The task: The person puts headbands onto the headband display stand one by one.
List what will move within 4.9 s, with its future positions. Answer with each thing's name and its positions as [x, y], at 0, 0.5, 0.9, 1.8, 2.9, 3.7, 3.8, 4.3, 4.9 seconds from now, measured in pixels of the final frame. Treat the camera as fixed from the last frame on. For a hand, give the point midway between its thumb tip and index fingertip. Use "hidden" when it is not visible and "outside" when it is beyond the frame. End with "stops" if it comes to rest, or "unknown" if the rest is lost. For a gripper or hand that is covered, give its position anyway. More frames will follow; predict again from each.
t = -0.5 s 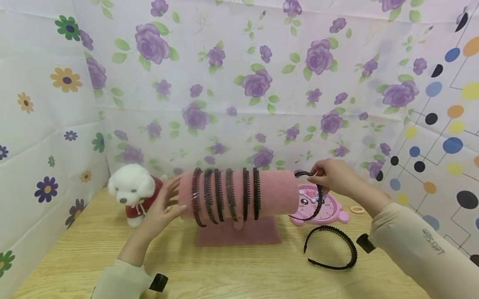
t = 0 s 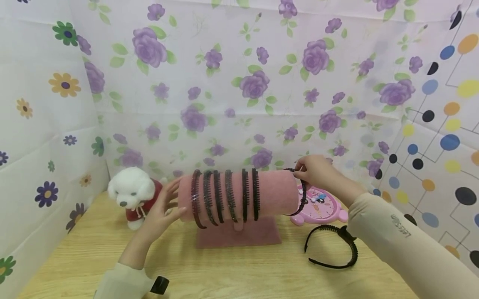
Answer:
black toothed headband: [304, 186] [303, 186] [300, 186] [294, 188] [290, 185] [286, 189] [284, 190] [278, 191] [270, 190]
right hand: [291, 174] [288, 172] [286, 173] [281, 172] [278, 178] [276, 186] [275, 186] [268, 186] [261, 187]

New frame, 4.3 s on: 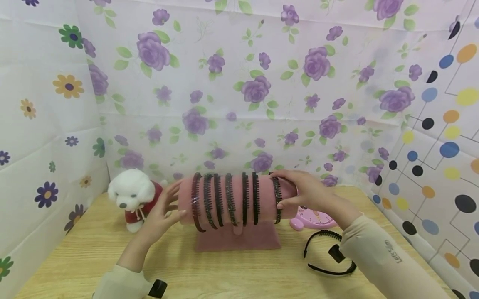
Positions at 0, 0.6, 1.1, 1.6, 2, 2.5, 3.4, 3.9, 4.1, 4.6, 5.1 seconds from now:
black toothed headband: [278, 194] [270, 194] [267, 195] stops
right hand: [269, 190] [262, 191] [259, 190] [259, 190] [260, 190] [270, 185] [308, 194] [318, 206] [322, 214] [331, 221] [336, 231]

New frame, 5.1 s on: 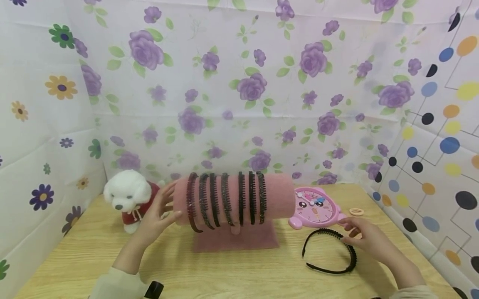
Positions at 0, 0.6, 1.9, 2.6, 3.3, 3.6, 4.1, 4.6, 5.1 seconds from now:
black toothed headband: [348, 241] [349, 241] [350, 239] [349, 235] [349, 227] [348, 217] [337, 195] [320, 189] [306, 187]
right hand: [334, 229] [339, 238] [340, 238] [337, 233] [335, 226] [333, 215] [324, 195] [309, 183] [294, 177]

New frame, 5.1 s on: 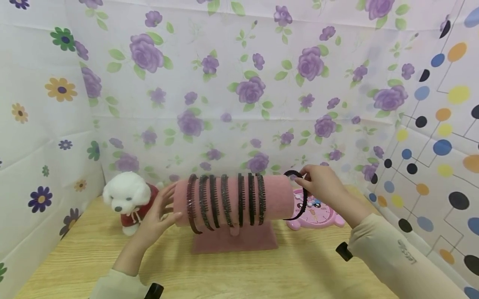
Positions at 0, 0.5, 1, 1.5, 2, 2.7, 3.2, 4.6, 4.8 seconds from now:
black toothed headband: [305, 188] [296, 189] [292, 191] [288, 193] [285, 192] [286, 192] [286, 193] [278, 194] [276, 194]
right hand: [292, 179] [284, 180] [283, 182] [278, 181] [277, 183] [275, 193] [276, 193] [268, 193] [266, 193]

